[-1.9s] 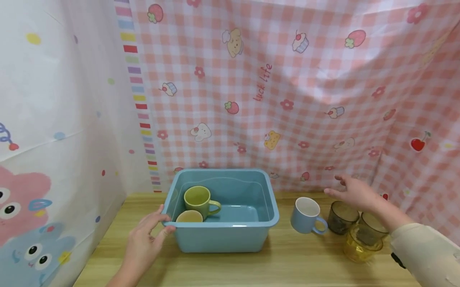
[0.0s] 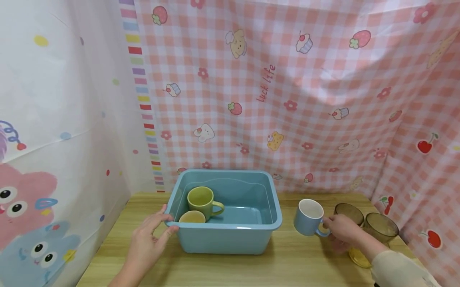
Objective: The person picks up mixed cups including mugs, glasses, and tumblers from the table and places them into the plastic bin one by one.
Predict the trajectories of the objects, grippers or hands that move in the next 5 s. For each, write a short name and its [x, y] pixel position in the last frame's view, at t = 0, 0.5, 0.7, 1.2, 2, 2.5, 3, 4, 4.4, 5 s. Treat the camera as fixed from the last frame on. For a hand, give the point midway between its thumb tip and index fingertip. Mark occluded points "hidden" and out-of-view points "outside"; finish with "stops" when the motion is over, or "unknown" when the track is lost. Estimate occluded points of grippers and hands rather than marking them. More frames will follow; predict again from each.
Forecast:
light blue mug with white interior: [308, 218] [307, 218] [307, 218] [308, 219] [305, 212] [309, 191] [305, 172] [294, 168] [289, 170] [281, 173]
right hand: [318, 219] [316, 221] [315, 223] [314, 224] [313, 217] [318, 197] [316, 179] [307, 171] [303, 173] [295, 174]

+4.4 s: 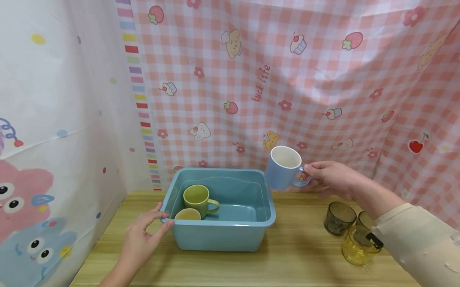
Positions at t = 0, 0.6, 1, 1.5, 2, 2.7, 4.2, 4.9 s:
light blue mug with white interior: [283, 168] [276, 171] [272, 173] [268, 175] [262, 177] [251, 180] [222, 191] [215, 197]
right hand: [297, 171] [289, 173] [286, 175] [282, 177] [276, 178] [267, 180] [240, 188] [233, 194]

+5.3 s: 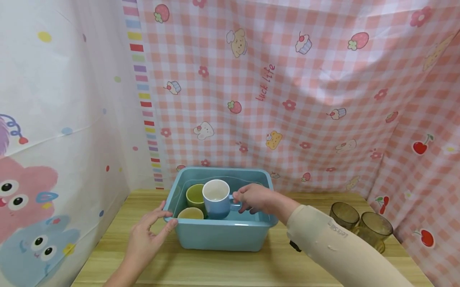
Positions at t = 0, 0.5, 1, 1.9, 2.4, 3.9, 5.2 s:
light blue mug with white interior: [216, 199] [217, 201] [215, 203] [215, 208] [215, 211] stops
right hand: [232, 196] [232, 198] [231, 201] [230, 210] [233, 214] [227, 216] [289, 170]

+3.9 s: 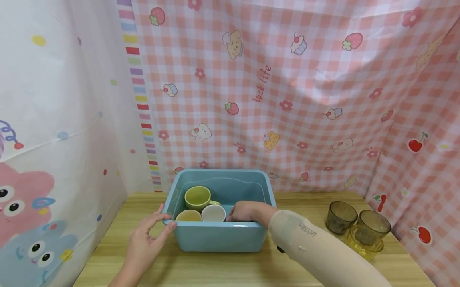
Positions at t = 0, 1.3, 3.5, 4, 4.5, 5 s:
right hand: [226, 218] [286, 171] [375, 222] [365, 231] unknown

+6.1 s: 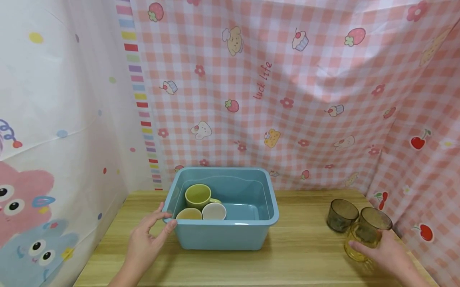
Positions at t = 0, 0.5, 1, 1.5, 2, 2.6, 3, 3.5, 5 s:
yellow transparent glass: [362, 242] [362, 243] [362, 242] [363, 243] [365, 240] [366, 235] [366, 229] [364, 220] [347, 194]
right hand: [356, 233] [358, 231] [358, 230] [359, 229] [362, 229] [362, 223] [363, 218] [361, 207] [341, 182]

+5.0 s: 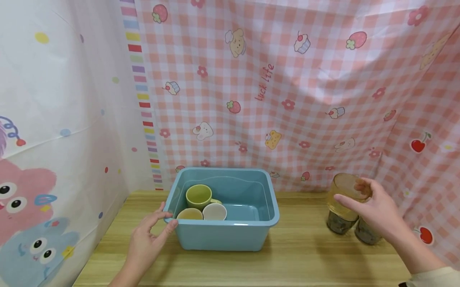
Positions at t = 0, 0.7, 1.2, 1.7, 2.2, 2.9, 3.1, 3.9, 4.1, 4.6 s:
yellow transparent glass: [348, 195] [325, 183] [307, 174] [283, 170] [258, 172] [242, 178] [239, 180] [235, 187] [233, 188] [234, 195]
right hand: [342, 184] [320, 173] [302, 165] [278, 162] [253, 163] [239, 172] [236, 174] [232, 179] [230, 186] [230, 194]

